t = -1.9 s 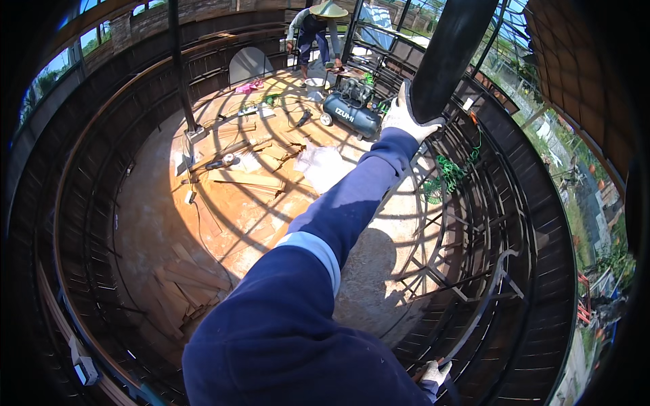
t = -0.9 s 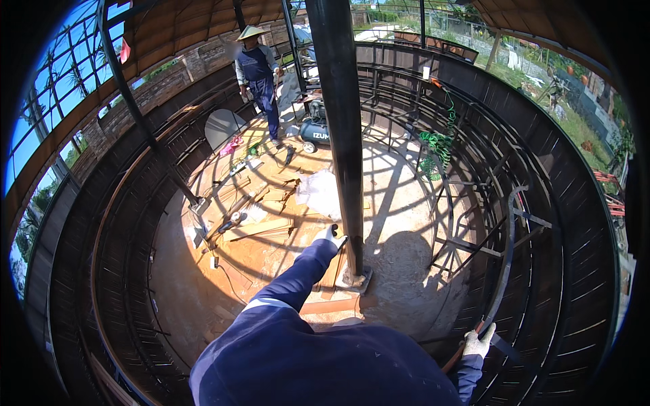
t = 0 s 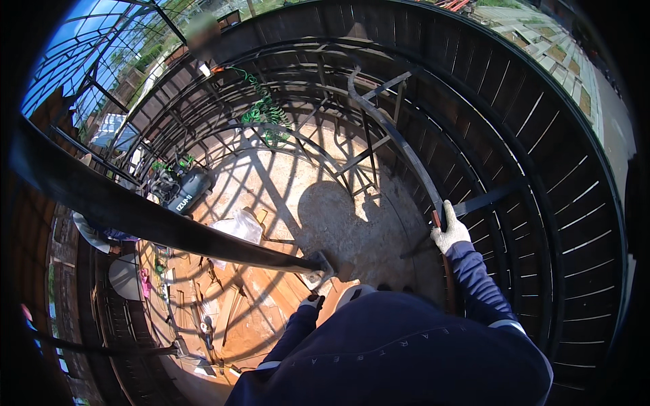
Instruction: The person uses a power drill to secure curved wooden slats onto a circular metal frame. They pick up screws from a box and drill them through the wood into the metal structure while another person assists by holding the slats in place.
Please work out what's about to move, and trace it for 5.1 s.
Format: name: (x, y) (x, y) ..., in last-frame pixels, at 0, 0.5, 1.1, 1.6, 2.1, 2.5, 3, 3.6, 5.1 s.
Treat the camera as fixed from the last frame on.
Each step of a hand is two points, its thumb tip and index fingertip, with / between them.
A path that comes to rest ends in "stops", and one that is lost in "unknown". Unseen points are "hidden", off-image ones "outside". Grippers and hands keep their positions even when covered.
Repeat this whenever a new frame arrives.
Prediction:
reddish wooden slat: hidden hidden (139, 151) (139, 151) (139, 151) (139, 151) (139, 151) (139, 151) (418, 174)
left hand: (324, 296)/(323, 300) (324, 284)/(321, 291) (231, 262)/(231, 258) (133, 236)/(129, 208) (133, 231)/(129, 207) (133, 231)/(130, 207) (135, 225)/(131, 209) (147, 252)/(137, 252) (138, 234)/(134, 234)
right hand: (438, 230)/(450, 201) (439, 232)/(451, 203) (449, 231)/(465, 203) (440, 222)/(462, 208) (438, 217)/(452, 209) (430, 222)/(446, 207) (450, 233)/(468, 202) (443, 230)/(466, 204) (439, 229)/(463, 204)

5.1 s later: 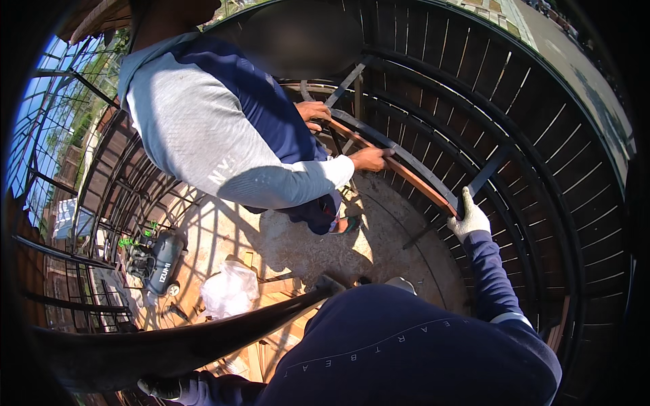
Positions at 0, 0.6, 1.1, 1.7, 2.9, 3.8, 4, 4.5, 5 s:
reddish wooden slat: (396, 165) (402, 166) (413, 178) (395, 163) stops
left hand: (147, 361)/(142, 360) (144, 360)/(141, 356) (122, 355)/(118, 350) (431, 327)/(442, 302) outside/(521, 396) (508, 405)/(514, 401) stops
right hand: (454, 220)/(468, 187) (453, 217)/(468, 185) (450, 254)/(468, 229) (455, 365)/(467, 353) outside outside outside stops

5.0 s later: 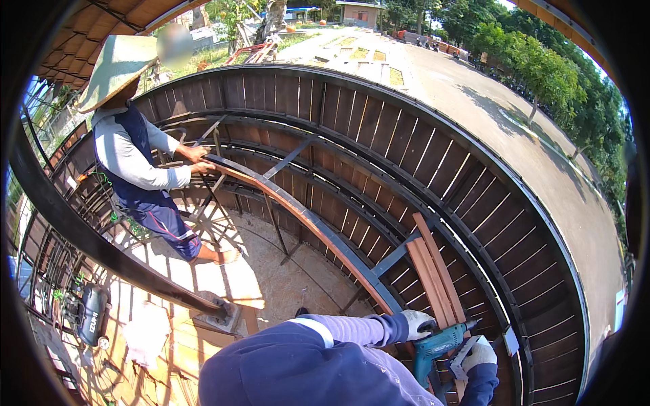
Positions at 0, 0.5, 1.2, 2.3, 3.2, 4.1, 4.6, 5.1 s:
left hand: (428, 334)/(434, 324) (429, 334)/(434, 324) (429, 333)/(434, 325) (430, 333)/(436, 324) (431, 333)/(435, 325) (430, 333)/(436, 325) (424, 320)/(430, 315) (467, 344)/(474, 337)
right hand: (462, 353)/(466, 348) (466, 354)/(468, 352) (470, 353)/(475, 345) (470, 354)/(470, 351) (463, 351)/(469, 346) (480, 354)/(481, 349) (482, 361)/(488, 346) (479, 360)/(485, 349)

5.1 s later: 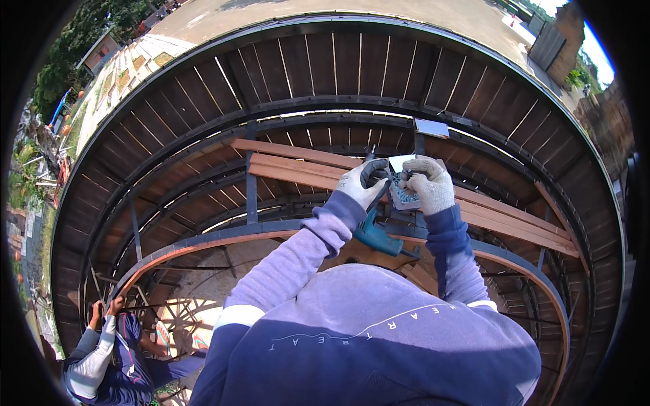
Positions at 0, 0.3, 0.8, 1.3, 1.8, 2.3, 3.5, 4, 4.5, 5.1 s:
teal power drill: (370, 229) (370, 229) (370, 229) (370, 229) (370, 229) (370, 229) (363, 200) (239, 231) (141, 284) (132, 284)
small metal screws: (397, 178) (394, 180) (370, 177) (335, 233) (342, 233) (329, 247) (248, 286) (198, 312) hidden hidden
left hand: (384, 181)/(384, 168) (394, 177)/(395, 176) (377, 175)/(378, 174) (335, 232)/(338, 225) (335, 239)/(336, 231) (326, 248)/(326, 241) (253, 290)/(252, 282) (195, 309)/(196, 305) (146, 282)/(149, 278) (128, 258)/(133, 251)
right hand: (413, 180)/(407, 166) (407, 187)/(403, 175) (411, 184)/(409, 175) (408, 182)/(413, 170) (354, 243)/(348, 238) (343, 256)/(346, 251) (380, 230)/(377, 187) (269, 270)/(255, 228) (153, 310)/(156, 268) (134, 309)/(141, 276)

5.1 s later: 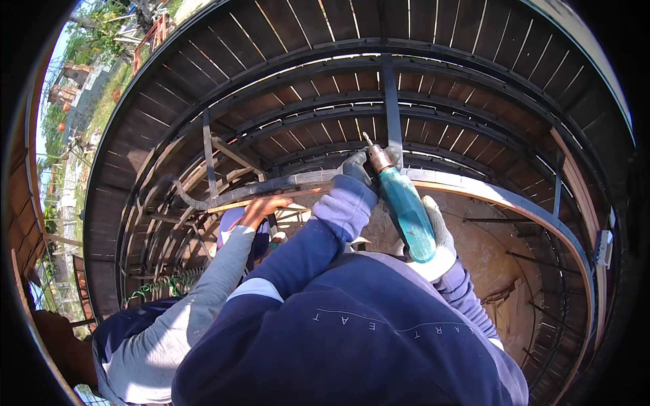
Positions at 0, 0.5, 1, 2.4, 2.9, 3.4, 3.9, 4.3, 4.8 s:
teal power drill: (405, 211) (388, 257) (379, 272) (355, 278) (367, 278) (378, 271) (379, 258) stops
reddish wooden slat: (289, 194) (305, 192) (299, 198) (297, 187) stops
small metal screws: hidden hidden hidden (325, 215) (342, 214) (365, 207) (371, 193) hidden hidden
left hand: (364, 151)/(378, 145) (382, 183)/(397, 186) (363, 185)/(379, 190) (318, 210)/(332, 205) (335, 206)/(348, 203) (360, 197)/(371, 194) (367, 187)/(378, 185) (362, 197)/(362, 188) (335, 182)/(333, 161)
right hand: (405, 262)/(424, 203) (362, 297)/(408, 260) (362, 303)/(396, 278) (346, 310)/(372, 274) (357, 308)/(383, 277) (365, 299)/(393, 271) (366, 285)/(396, 258) (365, 275)/(381, 253) (360, 281)/(389, 256)

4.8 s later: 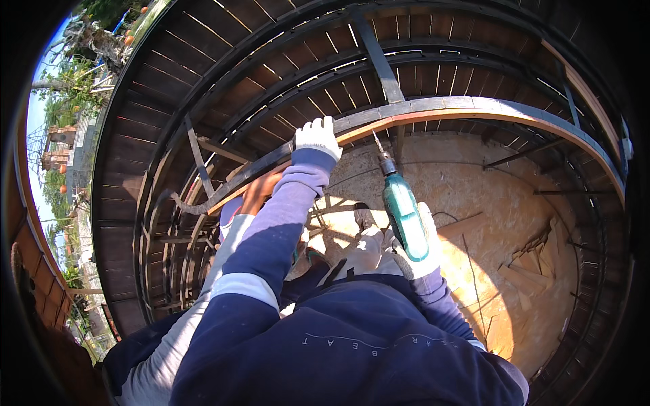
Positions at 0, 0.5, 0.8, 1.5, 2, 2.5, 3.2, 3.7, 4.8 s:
right hand: (393, 247)/(418, 210) (392, 248)/(423, 205) (391, 247)/(425, 205) (396, 242)/(420, 203) (395, 238)/(416, 199) (392, 248)/(417, 196) (398, 243)/(414, 203) (400, 247)/(417, 205) (395, 241)/(416, 199)

